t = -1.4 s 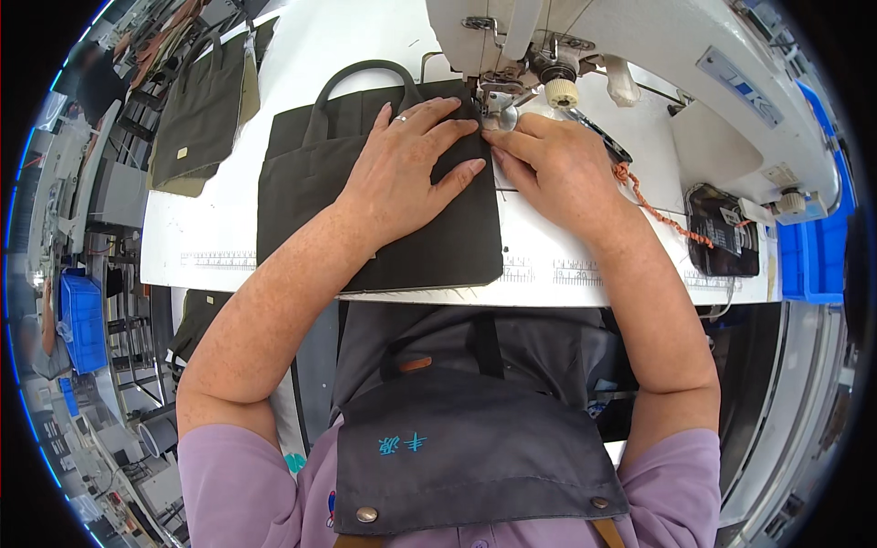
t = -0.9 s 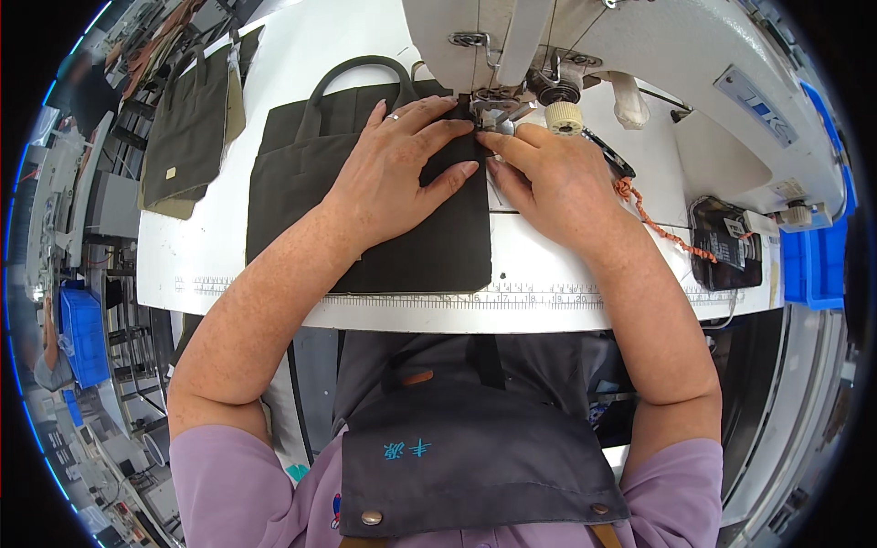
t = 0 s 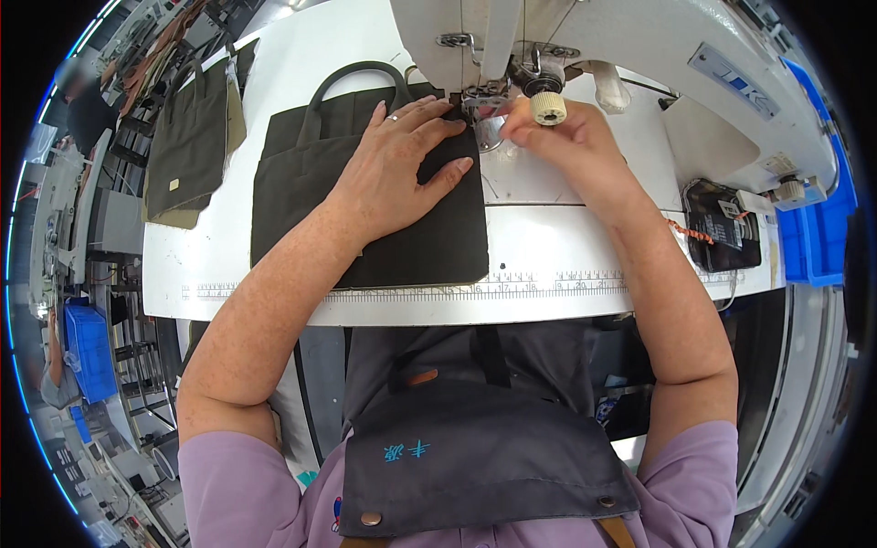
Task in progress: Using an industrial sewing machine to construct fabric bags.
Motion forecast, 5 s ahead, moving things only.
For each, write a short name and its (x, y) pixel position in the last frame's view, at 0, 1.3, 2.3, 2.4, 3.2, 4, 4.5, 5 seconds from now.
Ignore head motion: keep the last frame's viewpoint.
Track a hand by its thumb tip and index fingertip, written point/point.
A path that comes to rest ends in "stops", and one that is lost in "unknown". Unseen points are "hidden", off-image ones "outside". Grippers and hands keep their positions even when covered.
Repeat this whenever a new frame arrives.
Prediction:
dark olive fabric bag with handles: (367, 192) (365, 182) (366, 176) stops
left hand: (461, 164)/(454, 125) (462, 155)/(451, 118) (457, 156)/(450, 118) (457, 154)/(449, 117) (449, 143)/(444, 110) (454, 138)/(446, 106) (439, 248)/(465, 177) (441, 251)/(472, 172)
right hand: (505, 144)/(493, 137) (498, 145)/(495, 135) (522, 98)/(508, 108) (519, 100)/(507, 111) (501, 130)/(507, 128) (517, 140)/(495, 127) (503, 153)/(492, 140) (486, 179)/(473, 151)

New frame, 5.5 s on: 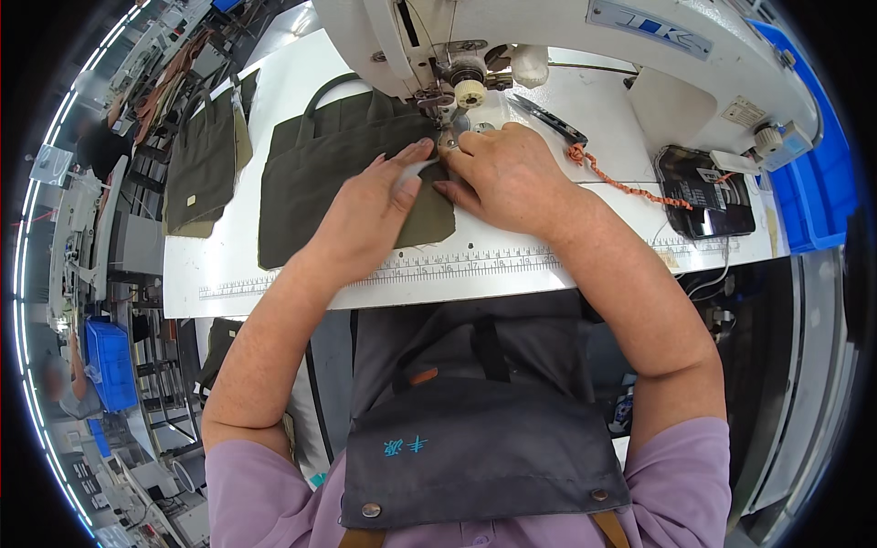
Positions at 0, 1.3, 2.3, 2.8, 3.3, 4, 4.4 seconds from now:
dark olive fabric bag with handles: (354, 175) (352, 172) (355, 176) (354, 177) (351, 158) stops
left hand: (413, 191)/(423, 142) (415, 190)/(438, 157) (417, 202)/(437, 160) (422, 231)/(445, 165) (415, 210)/(441, 144) (417, 202)/(428, 166) (425, 214)/(438, 194)
right hand: (445, 186)/(458, 165) (454, 176)/(471, 174) (465, 167)/(471, 160) (468, 169)/(458, 151) (466, 153)/(455, 138) (464, 190)/(462, 183) (472, 216)/(471, 208)

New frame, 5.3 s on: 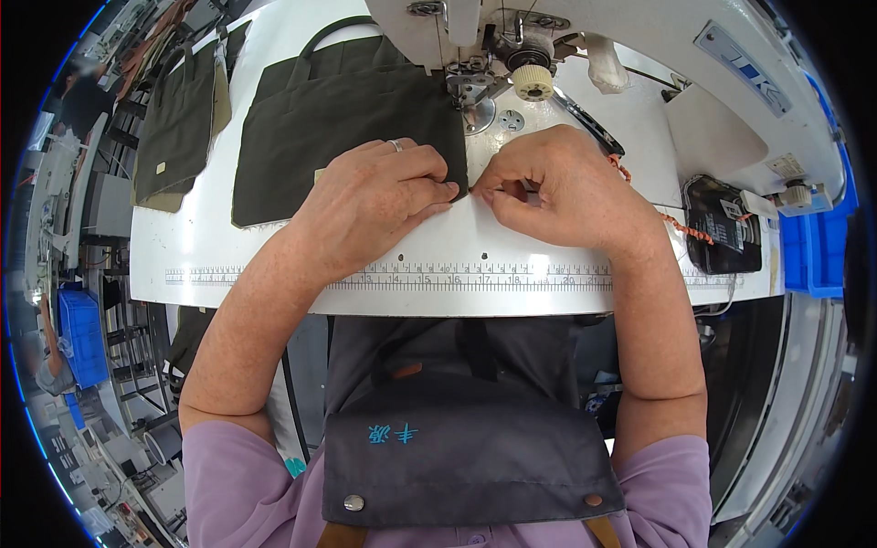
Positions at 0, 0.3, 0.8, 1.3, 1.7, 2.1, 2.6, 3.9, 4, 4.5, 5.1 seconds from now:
dark olive fabric bag with handles: (349, 126) (345, 123) (345, 122) (346, 111) (341, 84) (338, 88) (313, 155) (346, 215) (350, 214) (347, 212) (362, 231)
left hand: (433, 207)/(446, 194) (438, 199)/(444, 186) (395, 194)/(446, 177) (402, 181)/(457, 174) (400, 118)/(452, 110) (393, 118)/(450, 106) (413, 155)/(442, 123) (462, 161)/(454, 113) (465, 161)/(456, 114) (463, 167)/(454, 111) (420, 344)/(428, 275)
right hand: (498, 201)/(497, 197) (483, 187)/(472, 166) (471, 191)/(480, 181) (485, 183)/(480, 172) (482, 150)/(476, 125) (481, 150)/(477, 125) (480, 144)/(474, 121) (484, 143)/(480, 120) (486, 142)/(483, 120) (488, 141)/(482, 124) (452, 340)/(450, 308)

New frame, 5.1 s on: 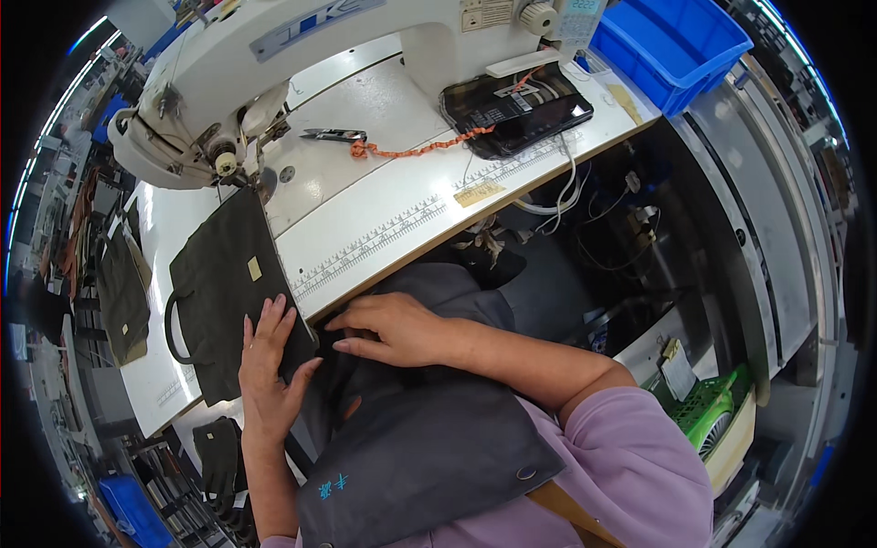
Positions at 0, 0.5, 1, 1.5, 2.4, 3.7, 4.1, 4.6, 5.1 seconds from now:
left hand: (320, 361)/(292, 307) (267, 345)/(271, 323) (279, 347)/(283, 324) (304, 367)/(298, 349) (304, 360)/(303, 359) (308, 350)/(306, 344) (320, 355)/(317, 350) (322, 366)/(317, 351) (312, 350)/(308, 344)
right hand: (342, 347)/(335, 325) (301, 340)/(328, 360) (303, 353)/(330, 365) (319, 362)/(332, 367) (324, 356)/(326, 351) (339, 337)/(343, 327) (330, 334)/(335, 342) (329, 341)/(343, 353) (340, 338)/(326, 318)

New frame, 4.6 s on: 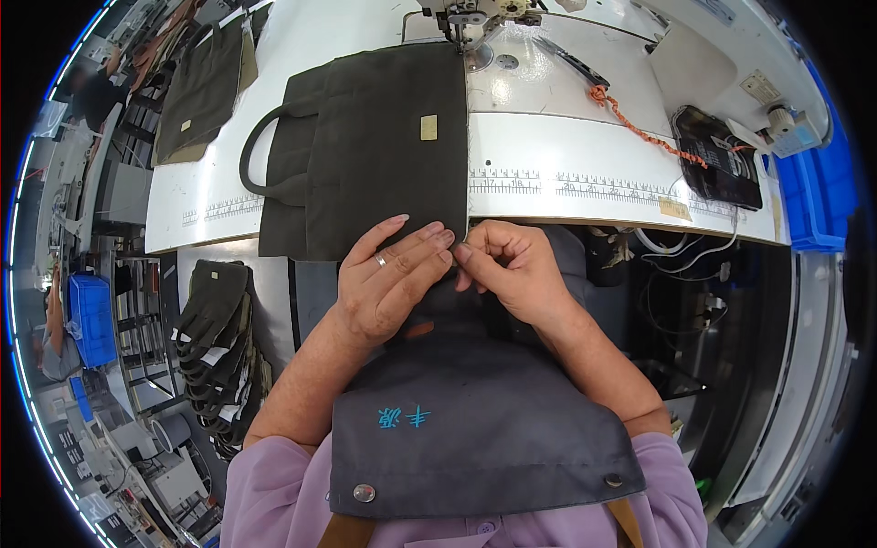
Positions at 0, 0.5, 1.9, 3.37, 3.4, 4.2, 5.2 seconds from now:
dark olive fabric bag with handles: (367, 151) (368, 151) (367, 151) (370, 142) (370, 144) (368, 142) (338, 177)
black thread snips on orange cord: (575, 63) (575, 63) (575, 63) (575, 63) (575, 63) (575, 63) (572, 93)
left hand: (434, 272)/(441, 253) (432, 249)/(440, 241) (425, 255)/(435, 246) (407, 205)/(411, 179) (391, 192)/(398, 179) (332, 168)/(361, 169) (419, 218)/(438, 187)
right hand: (457, 249)/(463, 270) (474, 253)/(478, 226) (472, 253)/(482, 238) (519, 200)/(526, 195) (517, 203)/(524, 198) (527, 193)/(529, 185) (575, 97)/(580, 88)

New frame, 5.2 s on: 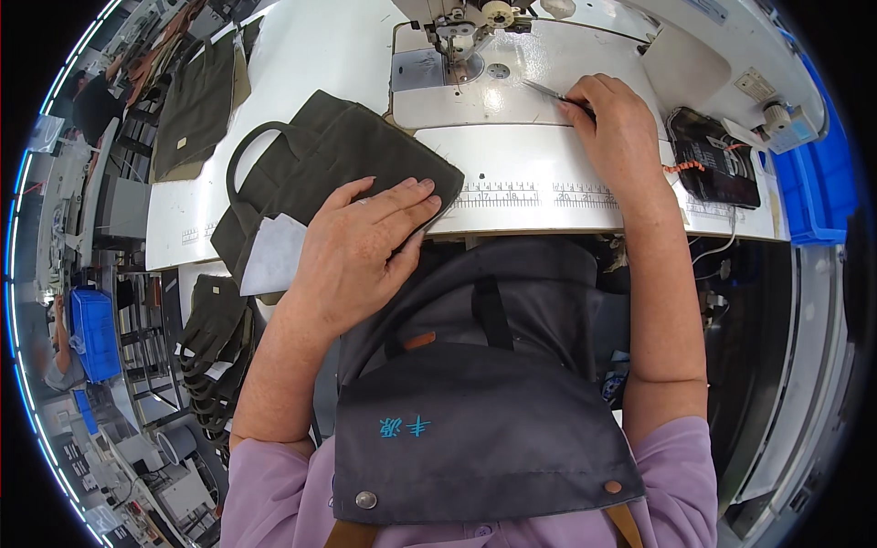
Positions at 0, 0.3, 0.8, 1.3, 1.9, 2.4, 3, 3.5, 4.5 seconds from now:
dark olive fabric bag with handles: (333, 195) (327, 191) (363, 199) (357, 199) (371, 193) (367, 193) (367, 193) (366, 197) (373, 201)
black thread snips on orange cord: (565, 99) (566, 122) (528, 257) (525, 261) (506, 261) (506, 256) (512, 261) (583, 226) (544, 244)
left hand: (415, 233)/(432, 201) (418, 210)/(426, 198) (453, 244)/(462, 236) (468, 232)/(477, 224) (478, 222)/(481, 212) (473, 221)/(477, 211) (476, 224)/(476, 214) (476, 238)/(474, 226) (479, 228)/(486, 207)
right hand: (568, 103)/(573, 93) (571, 132)/(564, 116) (472, 252)/(480, 239) (485, 249)/(493, 244) (521, 227)/(470, 268) (523, 220)/(481, 259) (518, 219)/(494, 263) (574, 208)/(548, 239) (505, 240)/(505, 229)

